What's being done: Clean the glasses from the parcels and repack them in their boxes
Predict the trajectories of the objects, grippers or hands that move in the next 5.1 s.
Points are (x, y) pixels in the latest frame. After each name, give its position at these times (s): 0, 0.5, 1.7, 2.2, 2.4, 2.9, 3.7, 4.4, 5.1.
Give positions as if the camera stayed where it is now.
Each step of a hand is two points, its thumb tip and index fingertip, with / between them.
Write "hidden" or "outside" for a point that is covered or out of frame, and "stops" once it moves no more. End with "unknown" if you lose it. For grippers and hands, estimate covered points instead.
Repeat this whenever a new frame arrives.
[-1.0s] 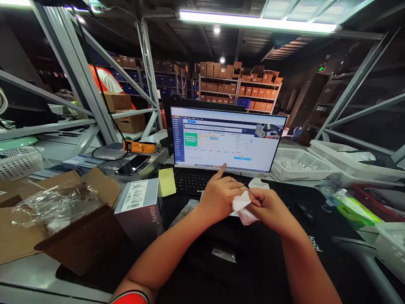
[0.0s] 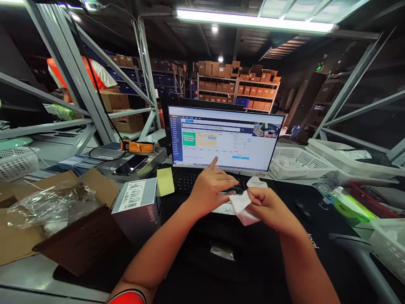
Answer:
white tissue: (243, 208) (250, 218) (257, 217) (245, 206) (252, 214) (248, 213) (244, 200) (245, 192) (241, 185)
glasses: (235, 191) (237, 196) (236, 198) (237, 198) (237, 198) (237, 198) (242, 184) (246, 173) (244, 170)
left hand: (236, 188)/(241, 187) (238, 191)/(242, 188) (236, 191)/(240, 187) (241, 192)/(244, 196) (238, 191)/(242, 188) (240, 192)/(245, 190) (238, 191)/(248, 179) (244, 199)/(245, 182) (236, 190)/(243, 183)
right hand: (245, 207)/(261, 205) (252, 214)/(267, 209) (260, 217)/(277, 208) (248, 204)/(262, 205) (254, 213)/(269, 210) (252, 212)/(265, 209) (249, 199)/(263, 200) (245, 192)/(261, 202) (237, 187)/(251, 203)

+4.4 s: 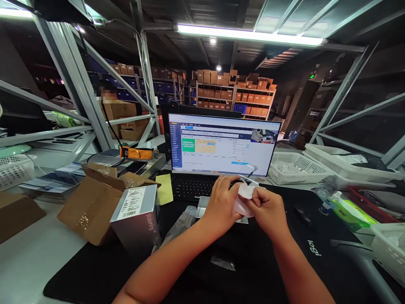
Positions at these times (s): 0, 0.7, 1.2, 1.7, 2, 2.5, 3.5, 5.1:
white tissue: (245, 198) (241, 191) (261, 185) (264, 183) (243, 193) (256, 186) hidden (274, 235)
glasses: (246, 179) (244, 176) (247, 185) (249, 185) (250, 176) (249, 181) (255, 206) (251, 222)
left hand: (244, 205)/(244, 188) (236, 196)/(242, 190) (243, 197)/(248, 195) (245, 199)/(250, 198) (239, 195)/(243, 192) (245, 198)/(248, 195) (241, 206)/(242, 208) (240, 221)/(241, 226)
right hand: (245, 199)/(261, 208) (237, 193)/(251, 210) (260, 181)/(262, 180) (267, 175)/(266, 175) (240, 194)/(246, 211) (262, 184)/(264, 196) unknown

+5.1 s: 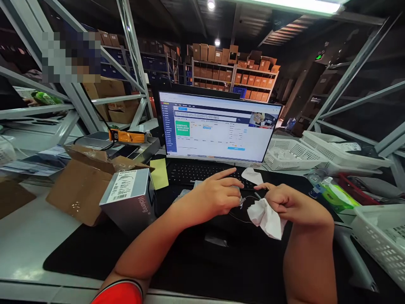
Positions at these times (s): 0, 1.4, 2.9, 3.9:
white tissue: (266, 217) (260, 178) hidden hidden
glasses: (244, 205) (235, 158) (231, 162) (247, 182)
left hand: (233, 204)/(234, 209) (224, 173)/(224, 175) (232, 171)/(227, 169) (214, 197)/(206, 188)
right hand: (271, 209)/(289, 211) (254, 177)/(267, 184) unknown

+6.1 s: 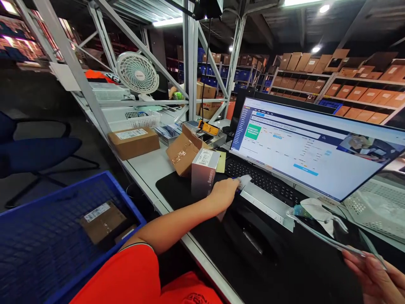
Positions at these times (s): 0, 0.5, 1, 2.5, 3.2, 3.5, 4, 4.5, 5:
glasses: hidden (353, 262) outside (301, 286) (304, 285) (286, 277) (286, 276) (288, 276) (298, 273)
grey drawstring pouch: (239, 184) (266, 210) (267, 206) (276, 217) (274, 216) (274, 216) (281, 213) (290, 216) (301, 220)
white lens cloth: hidden (278, 233) (281, 227) (275, 234) (278, 243) (276, 243) (276, 241) (273, 251) (297, 241)
left hand: (236, 190)/(236, 191) (251, 211)/(264, 208) (282, 231)/(268, 224) (262, 227)/(263, 235) (262, 253)/(264, 261) (264, 259)/(268, 268) (260, 232)/(263, 234) (297, 256)/(310, 259) (287, 227)/(290, 233)

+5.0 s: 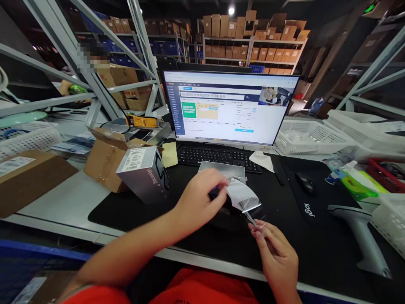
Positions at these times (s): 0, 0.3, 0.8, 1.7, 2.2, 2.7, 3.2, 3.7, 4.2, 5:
glasses: (251, 217) (241, 220) (244, 219) hidden hidden hidden hidden hidden hidden hidden
grey drawstring pouch: (232, 182) (216, 181) (216, 181) (203, 178) (195, 185) (181, 189) (192, 190) (198, 189) (203, 198) (217, 195)
white lens cloth: (242, 195) (235, 195) (229, 200) (232, 212) (235, 215) (213, 227) (231, 228) (217, 231) (219, 242) hidden
left hand: (229, 191)/(232, 194) (227, 207)/(221, 214) (219, 220)/(222, 229) (213, 184)/(217, 185) (208, 199)/(214, 197) (201, 203)/(207, 208) (208, 216)/(217, 219) (200, 212)/(205, 219) (204, 227)/(200, 219) (208, 223)/(211, 226)
right hand: (256, 234)/(251, 227) (246, 237)/(239, 231) (252, 228)/(248, 223) (243, 221)/(237, 226) (236, 216)/(232, 208) (224, 221)/(212, 221) (227, 223)/(226, 206) (218, 228)/(214, 224) (220, 227)/(219, 240) (231, 209)/(229, 214)

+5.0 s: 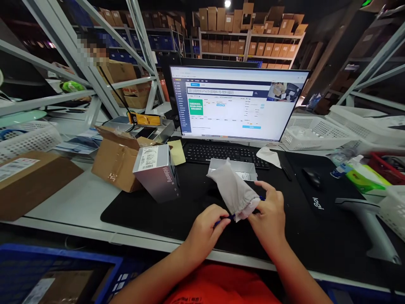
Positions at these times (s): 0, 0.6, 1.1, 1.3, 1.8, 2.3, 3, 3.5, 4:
grey drawstring pouch: (234, 191) (240, 193) (228, 182) (224, 183) (232, 186) (215, 211) (235, 211) hidden hidden
black glasses case: (218, 203) (218, 203) (218, 203) (218, 203) (226, 215) (226, 212) (230, 211) (222, 213) (218, 213)
left hand: (227, 218)/(230, 221) (212, 231)/(210, 235) (214, 203)/(217, 204) (214, 193)/(215, 196) (217, 224)/(223, 217) (224, 232)/(218, 217) (220, 229)/(222, 201) (222, 233)/(225, 201) (203, 225)/(202, 208)
right hand: (247, 204)/(246, 209) (298, 182)/(302, 191) (226, 194)/(232, 159) (231, 197)/(222, 167) (236, 192)/(235, 167) (228, 215)/(215, 209) (253, 228)/(252, 208) (226, 231)/(221, 203) (237, 221)/(226, 188)

